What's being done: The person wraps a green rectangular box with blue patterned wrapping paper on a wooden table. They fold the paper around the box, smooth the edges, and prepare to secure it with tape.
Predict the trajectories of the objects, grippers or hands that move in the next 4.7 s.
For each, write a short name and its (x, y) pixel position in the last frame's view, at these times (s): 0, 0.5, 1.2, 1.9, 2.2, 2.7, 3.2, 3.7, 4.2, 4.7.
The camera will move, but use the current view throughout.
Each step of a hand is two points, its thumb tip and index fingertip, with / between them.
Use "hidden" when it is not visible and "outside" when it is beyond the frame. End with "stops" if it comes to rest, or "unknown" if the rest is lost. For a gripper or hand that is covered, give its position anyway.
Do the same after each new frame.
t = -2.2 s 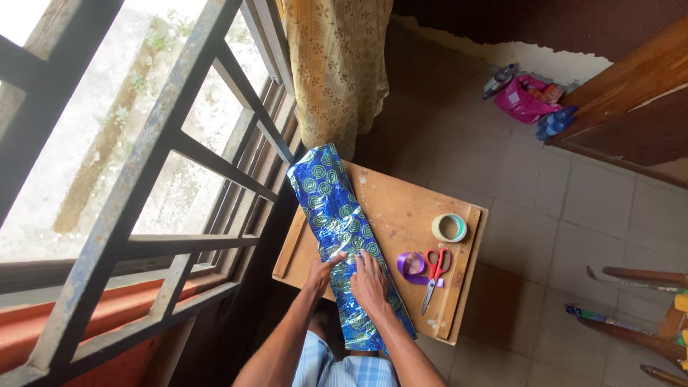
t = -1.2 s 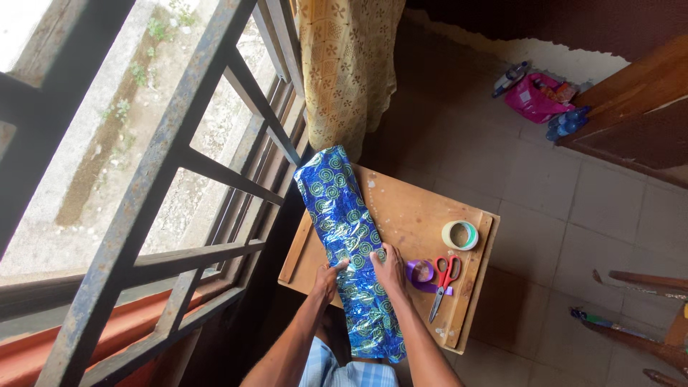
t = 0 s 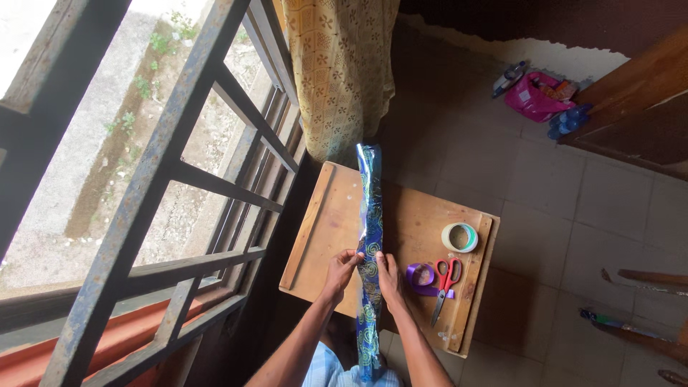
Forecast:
box in blue patterned wrapping paper: (370, 256) (368, 257) (367, 256) (366, 253) (367, 255) (367, 254) (365, 249) (364, 245) (361, 244) (372, 249)
left hand: (362, 254)/(363, 256) (360, 255)/(360, 257) (357, 254)/(358, 258) (359, 246)/(350, 238) (368, 213)/(362, 215) (372, 180)/(370, 185) (363, 123)/(365, 129) (369, 118)/(361, 114) (354, 222)/(354, 224) (355, 226)/(357, 224)
right hand: (380, 253)/(378, 263) (380, 255)/(376, 259) (356, 271)/(373, 263) (359, 268)/(375, 262) (359, 272)/(377, 262) (359, 272)/(379, 261) (356, 272)/(375, 263) (355, 270)/(374, 262) (351, 270)/(374, 257) (365, 268)/(375, 262)

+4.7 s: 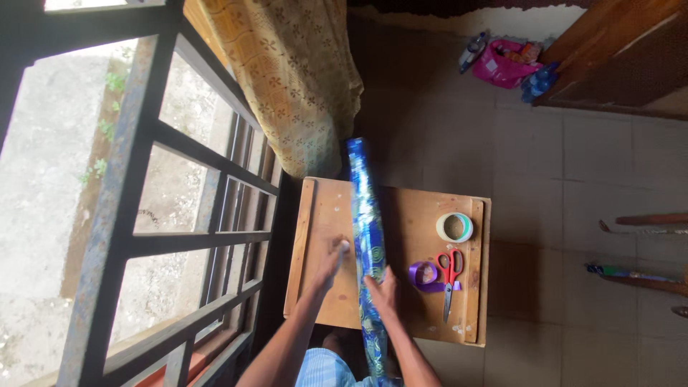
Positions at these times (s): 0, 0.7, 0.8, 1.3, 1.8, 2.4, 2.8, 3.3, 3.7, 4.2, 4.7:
box in blue patterned wrapping paper: (370, 256) (365, 263) (363, 268) (360, 259) stops
left hand: (346, 238)/(348, 235) (365, 265)/(366, 260) (362, 263)/(362, 259) (364, 262)/(338, 252) (373, 276)/(374, 257) (374, 276)/(368, 259) (366, 272)/(364, 260) (370, 255)/(359, 233) (370, 235)/(359, 226) (365, 225)/(360, 226) (369, 223)/(360, 222)
right hand: (366, 277)/(376, 267) (374, 288)/(379, 262) (374, 291)/(378, 266) (379, 281)/(381, 266) (383, 283)/(385, 281) (378, 298)/(379, 289) (373, 303)/(374, 297) (366, 305)/(366, 290) (360, 310)/(367, 290) (362, 305)/(368, 295) (362, 299)/(370, 275)

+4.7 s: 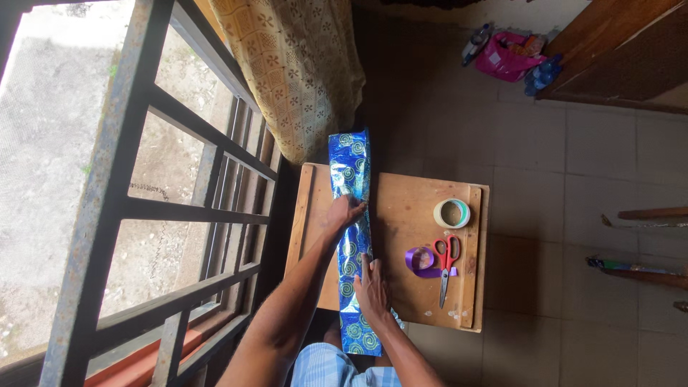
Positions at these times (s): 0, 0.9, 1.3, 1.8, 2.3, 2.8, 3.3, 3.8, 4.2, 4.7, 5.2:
left hand: (366, 204)/(357, 204) (354, 199)/(352, 195) (361, 255)/(363, 233) (367, 262)/(361, 232) (368, 263)/(362, 229) (367, 265)/(364, 230) (367, 268)/(363, 234) (367, 272)/(364, 235) (365, 269)/(361, 234) (365, 267)/(366, 232) (382, 268)/(362, 240)
right hand: (356, 277)/(365, 254) (354, 285)/(366, 258) (352, 285)/(365, 260) (379, 306)/(387, 294) (383, 343)/(389, 339) (400, 328)/(391, 334) (399, 326)/(396, 322) (370, 342)/(374, 349) (378, 321)/(377, 323) (387, 326)/(394, 327) (389, 166)/(389, 165)

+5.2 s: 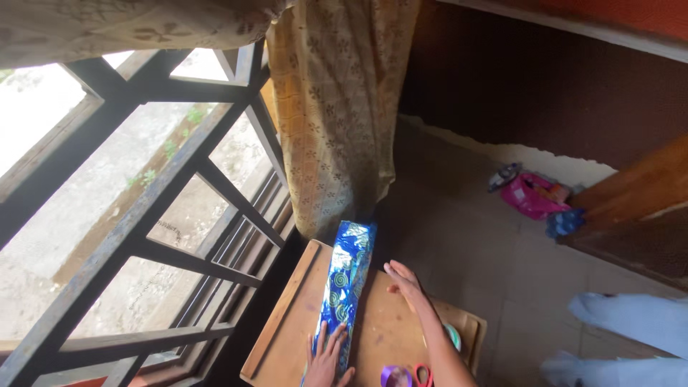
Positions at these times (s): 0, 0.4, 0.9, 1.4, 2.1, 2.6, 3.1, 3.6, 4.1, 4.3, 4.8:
box in blue patterned wrapping paper: (338, 322) (339, 316) (340, 321) (343, 322) (338, 324) (335, 338) stops
left hand: (352, 373)/(342, 333) (344, 340)/(346, 328) (340, 384)/(343, 346) (342, 382)/(348, 340) (328, 360)/(342, 331) (322, 377)/(334, 348) (336, 386)/(341, 355) outside/(339, 356) outside/(339, 358) stops
right hand: (389, 266)/(390, 264) (365, 238)/(369, 244) (378, 250)/(375, 253) (380, 242)/(385, 243) (351, 343)/(344, 328) (345, 350)/(343, 333) (341, 351)/(344, 337) (339, 353)/(343, 337) outside outside outside

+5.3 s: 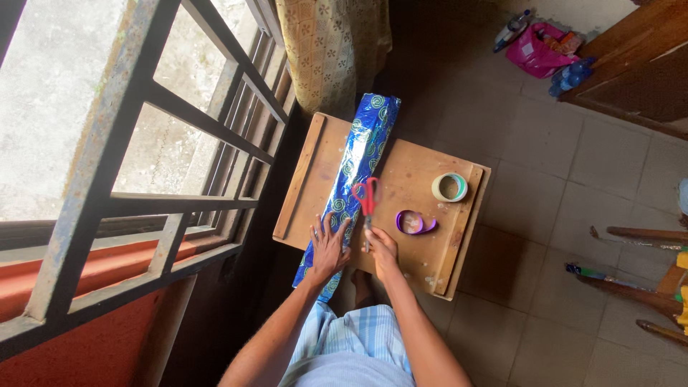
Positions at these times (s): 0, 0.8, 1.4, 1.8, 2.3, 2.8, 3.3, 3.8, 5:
red-handled scissors: (368, 211) (349, 197) (343, 197) stops
roll of clear tape: (449, 188) (449, 188) (431, 181) (369, 217) (347, 223) (343, 216) (355, 221) (360, 225) (360, 226)
left hand: (346, 251)/(347, 218) (344, 247)/(342, 218) (359, 240)/(359, 223) (369, 217)/(375, 213) (347, 240)/(354, 228) (339, 228)/(342, 224) (347, 233)/(353, 229) stops
right hand: (367, 233)/(366, 227) (361, 211)/(363, 212) (429, 193)/(428, 188) (381, 235)/(376, 227) (357, 231)/(357, 224) (352, 237)/(354, 231) (358, 236)/(360, 230) (356, 242)/(361, 234) (354, 246)/(361, 242)

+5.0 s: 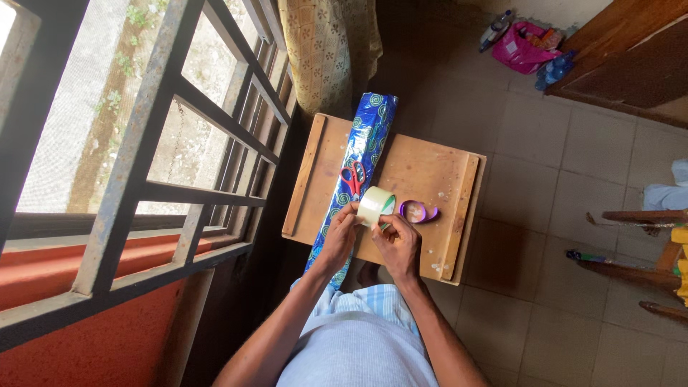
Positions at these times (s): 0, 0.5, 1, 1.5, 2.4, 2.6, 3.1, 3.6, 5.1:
roll of clear tape: (376, 206) (378, 208) (376, 209) (378, 209) (378, 213) (378, 212) (376, 213) (375, 213) (380, 220)
left hand: (361, 217)/(367, 213) (365, 224)/(371, 218) (360, 219)/(368, 216) (363, 222)/(369, 215) (366, 227)/(371, 221) (366, 225)/(372, 220) (363, 220)/(373, 216) (362, 216)/(373, 210) (363, 226)/(380, 219)

